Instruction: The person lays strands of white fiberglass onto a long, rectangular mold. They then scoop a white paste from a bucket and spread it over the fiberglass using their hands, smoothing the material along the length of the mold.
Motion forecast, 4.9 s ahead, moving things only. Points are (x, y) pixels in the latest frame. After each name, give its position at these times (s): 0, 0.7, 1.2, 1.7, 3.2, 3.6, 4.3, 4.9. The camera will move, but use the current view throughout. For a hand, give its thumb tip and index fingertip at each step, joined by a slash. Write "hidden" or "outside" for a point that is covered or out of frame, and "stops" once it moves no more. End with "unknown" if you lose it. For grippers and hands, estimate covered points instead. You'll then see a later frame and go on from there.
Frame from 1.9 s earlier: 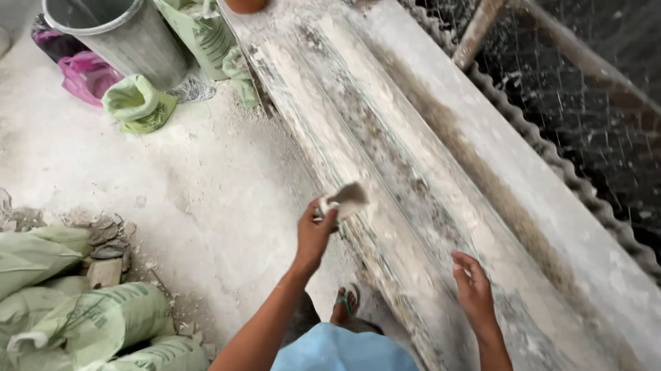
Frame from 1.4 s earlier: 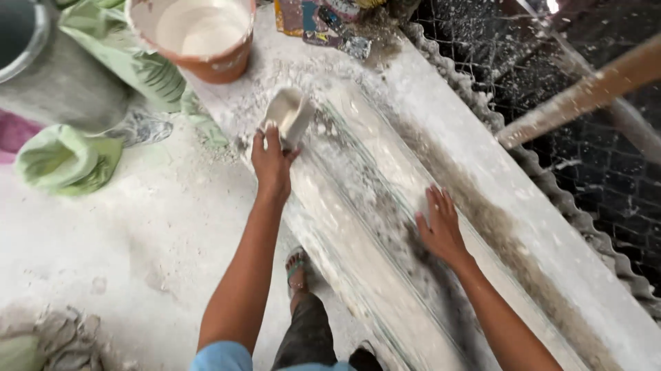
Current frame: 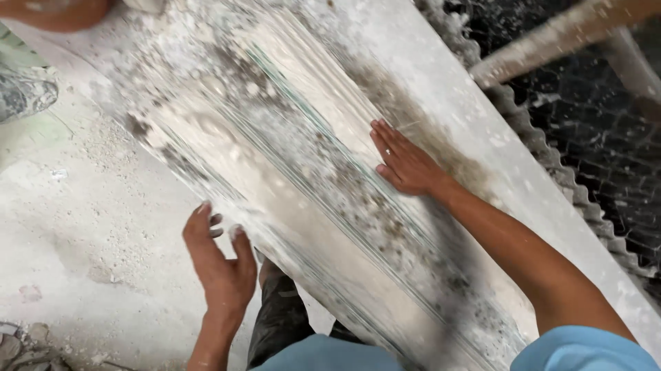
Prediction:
left hand: (234, 229)/(205, 204) outside outside outside outside outside (303, 342)/(270, 316) (172, 247)/(131, 219)
right hand: (377, 165)/(374, 129) (557, 359)/(553, 327) outside outside outside (523, 345)/(544, 322) (354, 167)/(370, 126) (260, 48)/(272, 6)

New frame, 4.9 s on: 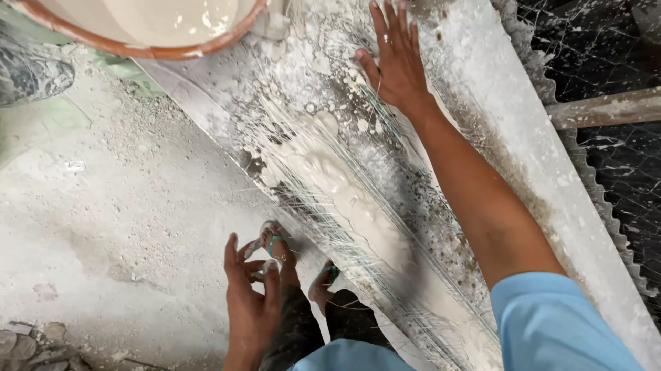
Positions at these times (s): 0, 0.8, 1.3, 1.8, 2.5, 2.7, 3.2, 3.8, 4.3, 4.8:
left hand: (272, 267)/(227, 236) (283, 251)/(246, 214) (275, 260)/(231, 222) (298, 315)/(253, 285) outside outside outside outside outside outside
right hand: (358, 52)/(377, 5) (407, 131)/(420, 90) (302, 207)/(302, 159) (316, 191)/(315, 147) outside/(496, 363) outside outside outside outside outside

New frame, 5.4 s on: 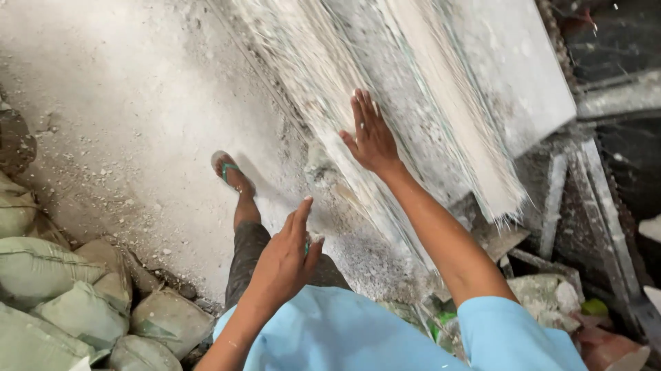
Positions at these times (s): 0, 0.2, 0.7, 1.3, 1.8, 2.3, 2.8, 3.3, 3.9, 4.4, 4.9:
left hand: (321, 240)/(306, 198) (266, 178)/(247, 132) outside outside outside unknown
right hand: (340, 132)/(355, 96) (299, 60)/(314, 17) outside outside outside outside outside outside outside outside outside

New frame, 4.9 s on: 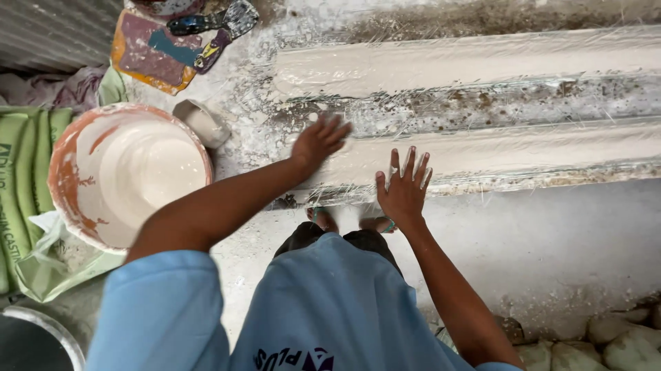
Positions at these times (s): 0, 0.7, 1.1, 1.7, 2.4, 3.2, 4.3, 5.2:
left hand: (302, 155)/(345, 142) (449, 141)/(471, 132) (528, 127)/(556, 123) outside outside outside outside outside
right hand: (378, 174)/(395, 149) (476, 166)/(495, 146) (562, 177)/(582, 161) outside outside outside outside outside

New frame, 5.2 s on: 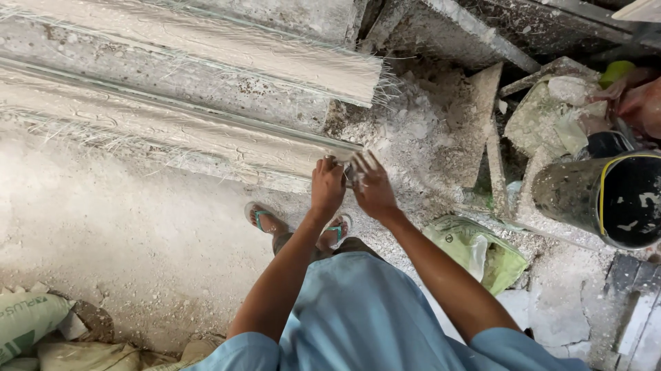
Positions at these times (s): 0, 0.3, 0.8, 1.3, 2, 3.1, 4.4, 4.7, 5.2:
left hand: (341, 174)/(341, 169) (311, 170)/(309, 156) (344, 197)/(343, 178) (344, 219)/(343, 208) (315, 192)/(315, 187) (241, 178)/(227, 165) (10, 117)/(2, 108) outside outside
right hand: (356, 175)/(353, 160) (351, 175)/(348, 153) (371, 174)/(357, 177) (347, 180)/(338, 158) (354, 179)/(344, 152) (235, 148)/(208, 129) (5, 101)/outside outside outside

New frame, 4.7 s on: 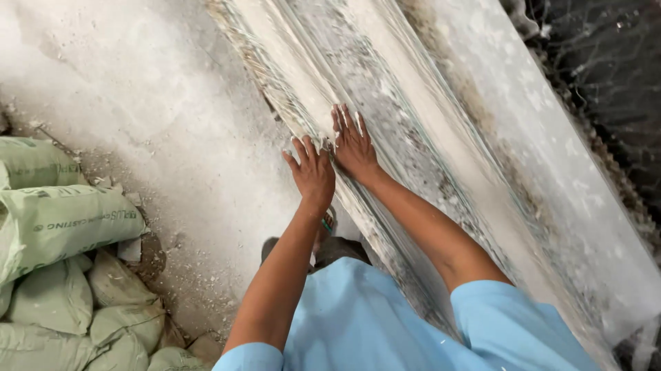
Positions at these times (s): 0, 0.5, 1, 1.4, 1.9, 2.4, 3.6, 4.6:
left hand: (325, 162)/(320, 152) (255, 51)/(251, 45) outside outside outside outside outside (136, 8)/outside
right hand: (338, 138)/(335, 109) (260, 31)/outside outside outside outside outside outside (280, 63)/(310, 46)

